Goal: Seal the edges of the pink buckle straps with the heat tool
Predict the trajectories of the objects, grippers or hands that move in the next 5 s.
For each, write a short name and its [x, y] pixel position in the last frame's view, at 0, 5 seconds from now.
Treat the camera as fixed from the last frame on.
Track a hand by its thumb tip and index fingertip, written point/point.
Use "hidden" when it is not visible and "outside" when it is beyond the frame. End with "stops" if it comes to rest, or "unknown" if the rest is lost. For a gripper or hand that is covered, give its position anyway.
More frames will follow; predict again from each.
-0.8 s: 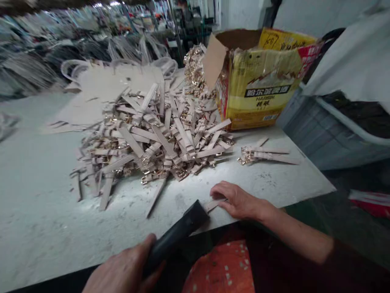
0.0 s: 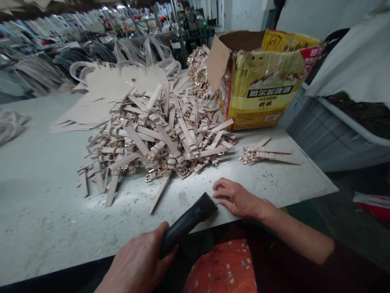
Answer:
right hand: [220, 201]/[214, 201] [217, 199]/[213, 193]

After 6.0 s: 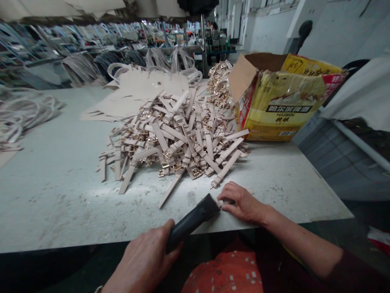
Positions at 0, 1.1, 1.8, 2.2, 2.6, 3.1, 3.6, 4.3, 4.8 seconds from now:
black handheld heat tool: [192, 221] [185, 229] [192, 221] [192, 220] [202, 214] [205, 211] [193, 217] [186, 214] [197, 217]
left hand: [174, 243]/[173, 240] [172, 251]/[168, 249] [179, 242]/[175, 241] [179, 240]/[176, 239] [185, 235]/[182, 232] [189, 232]/[187, 227] [178, 243]/[177, 231] [176, 237]/[173, 231] [184, 238]/[182, 236]
right hand: [221, 207]/[218, 203] [227, 210]/[226, 209] [228, 210]/[229, 205] [229, 210]/[228, 204] [229, 209]/[227, 206] [229, 210]/[229, 208] [230, 211]/[227, 207] [231, 212]/[224, 206] [228, 210]/[223, 204]

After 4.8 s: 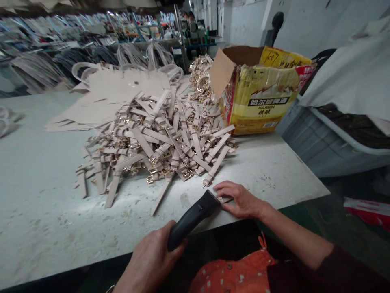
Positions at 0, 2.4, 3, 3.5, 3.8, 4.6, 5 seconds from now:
black handheld heat tool: [193, 217] hidden hidden [183, 226] [185, 223] [189, 223] [171, 224]
pink buckle strap: [217, 164] [213, 169] [216, 198] [219, 202] [221, 200] [221, 199] [214, 203]
right hand: [222, 206]/[217, 201] [212, 154]/[206, 154] [217, 204]/[212, 198] [217, 206]/[212, 202] [217, 205]/[213, 203] [217, 204]/[213, 202] [208, 213]/[201, 206]

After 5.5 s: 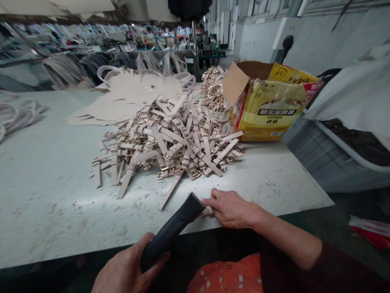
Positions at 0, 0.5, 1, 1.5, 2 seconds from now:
black handheld heat tool: [172, 229] [184, 220] [187, 213] [190, 215] [194, 208]
pink buckle strap: [209, 211] [222, 202] [222, 203] [227, 200] [229, 200]
left hand: [163, 252]/[159, 253] [172, 241]/[169, 238] [173, 232]/[172, 229] [177, 233]/[175, 230] [183, 227]/[180, 223]
right hand: [216, 210]/[204, 205] [223, 205]/[217, 200] [226, 204]/[219, 203] [229, 205]/[223, 197] [229, 205]/[226, 197]

